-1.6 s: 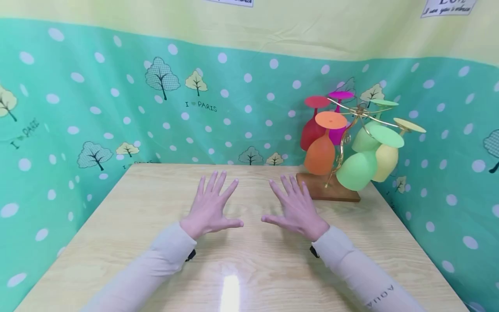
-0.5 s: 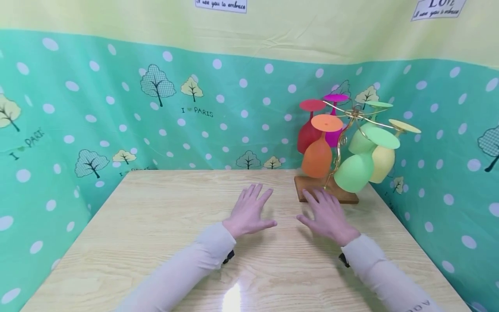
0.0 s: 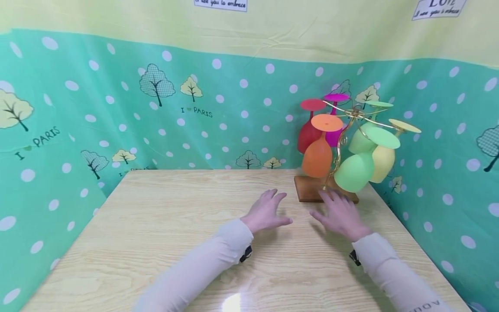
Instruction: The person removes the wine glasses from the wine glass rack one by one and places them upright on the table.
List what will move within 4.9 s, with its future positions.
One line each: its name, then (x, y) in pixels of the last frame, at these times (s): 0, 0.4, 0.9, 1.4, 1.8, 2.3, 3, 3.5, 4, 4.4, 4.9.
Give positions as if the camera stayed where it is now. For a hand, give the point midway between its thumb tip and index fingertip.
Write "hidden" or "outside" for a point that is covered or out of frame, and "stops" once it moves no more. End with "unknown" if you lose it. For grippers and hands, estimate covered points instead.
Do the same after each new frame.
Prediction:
gold wire glass rack with wooden base: (326, 185) (326, 185) (326, 185) (326, 185) (326, 185) (327, 185) (326, 184) (323, 185) (319, 186) (314, 187) (308, 188)
green plastic wine glass: (357, 167) (357, 167) (357, 167) (357, 167) (358, 168) (357, 168) (357, 168) (353, 169) (347, 170) (342, 170) (333, 171)
yellow plastic wine glass: (384, 161) (384, 161) (384, 161) (384, 161) (384, 161) (384, 161) (383, 161) (379, 162) (374, 162) (369, 164) (359, 164)
left hand: (286, 208) (295, 205) (304, 203) (304, 199) (303, 198) (303, 198) (301, 198) (296, 198) (291, 197) (286, 198) (279, 199)
right hand: (313, 201) (324, 199) (337, 199) (340, 197) (346, 197) (349, 197) (350, 199) (347, 202) (343, 203) (339, 204) (332, 204)

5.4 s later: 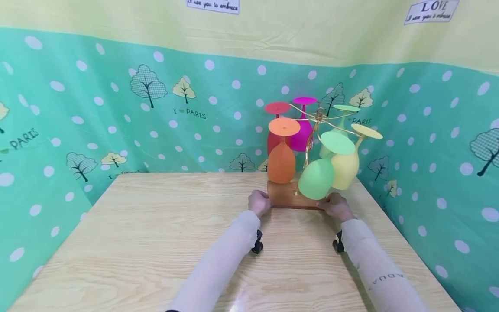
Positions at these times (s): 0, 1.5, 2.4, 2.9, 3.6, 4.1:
gold wire glass rack with wooden base: (296, 191) (278, 191) (267, 192) (260, 192) (253, 193) (248, 194)
green plastic wine glass: (319, 174) (298, 173) (286, 173) (279, 173) (270, 174) (265, 173)
yellow plastic wine glass: (346, 166) (325, 165) (312, 165) (306, 164) (298, 165) (292, 165)
left hand: (267, 203) (249, 203) (239, 204) (234, 204) (227, 205) (222, 205)
right hand: (321, 207) (303, 206) (293, 206) (288, 205) (281, 205) (276, 205)

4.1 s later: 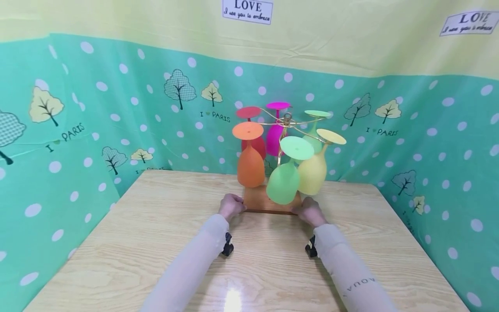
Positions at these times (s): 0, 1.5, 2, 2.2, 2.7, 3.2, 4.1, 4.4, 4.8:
gold wire glass rack with wooden base: (267, 198) (259, 198) (256, 199) stops
green plastic wine glass: (285, 179) (273, 178) (269, 177) stops
yellow plastic wine glass: (313, 172) (304, 170) (299, 169) (298, 169) (290, 169) stops
left hand: (241, 207) (231, 207) stops
right hand: (295, 211) (286, 209) (283, 209) (283, 209) (284, 210) (314, 189) (296, 160) (280, 160) (276, 157)

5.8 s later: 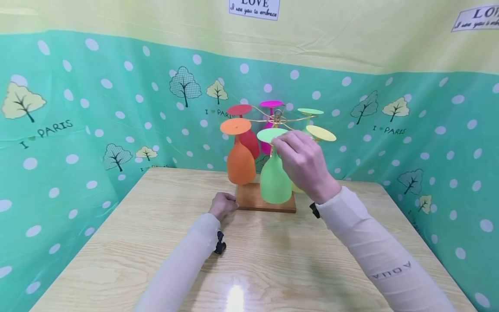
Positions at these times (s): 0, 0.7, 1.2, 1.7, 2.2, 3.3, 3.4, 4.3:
green plastic wine glass: (276, 175) (283, 171) (288, 186) (284, 202) (272, 211) (226, 204) (219, 199) (177, 170)
left hand: (233, 205) (233, 205) (232, 204) (244, 209) (251, 219) (205, 207) (199, 204) (164, 173)
right hand: (275, 142) (292, 135) (313, 151) (321, 182) (312, 199) (297, 205) (296, 203) (291, 200)

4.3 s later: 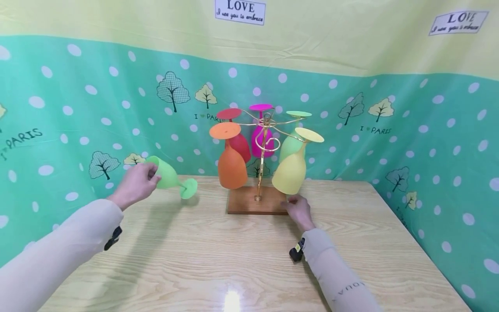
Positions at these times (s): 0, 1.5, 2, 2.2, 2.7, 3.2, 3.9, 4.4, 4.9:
green plastic wine glass: (166, 176) (153, 176) (156, 176) (150, 176) stops
left hand: (153, 179) (143, 171) (147, 167) (152, 164) (192, 182) (215, 198) (225, 205) stops
right hand: (283, 202) (282, 208) (282, 208) (281, 207) (281, 208) (282, 207) (282, 207) (282, 206) (301, 194)

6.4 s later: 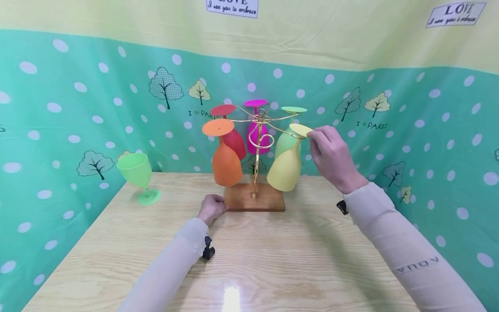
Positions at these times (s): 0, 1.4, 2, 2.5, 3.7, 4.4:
yellow plastic wine glass: (286, 167) (292, 163) (299, 174) (295, 193) (263, 212) (238, 212)
left hand: (222, 206) (221, 207) (222, 207) (222, 206) (247, 220) (220, 220)
right hand: (310, 138) (301, 124) (320, 137) (322, 161) (297, 196) (285, 197)

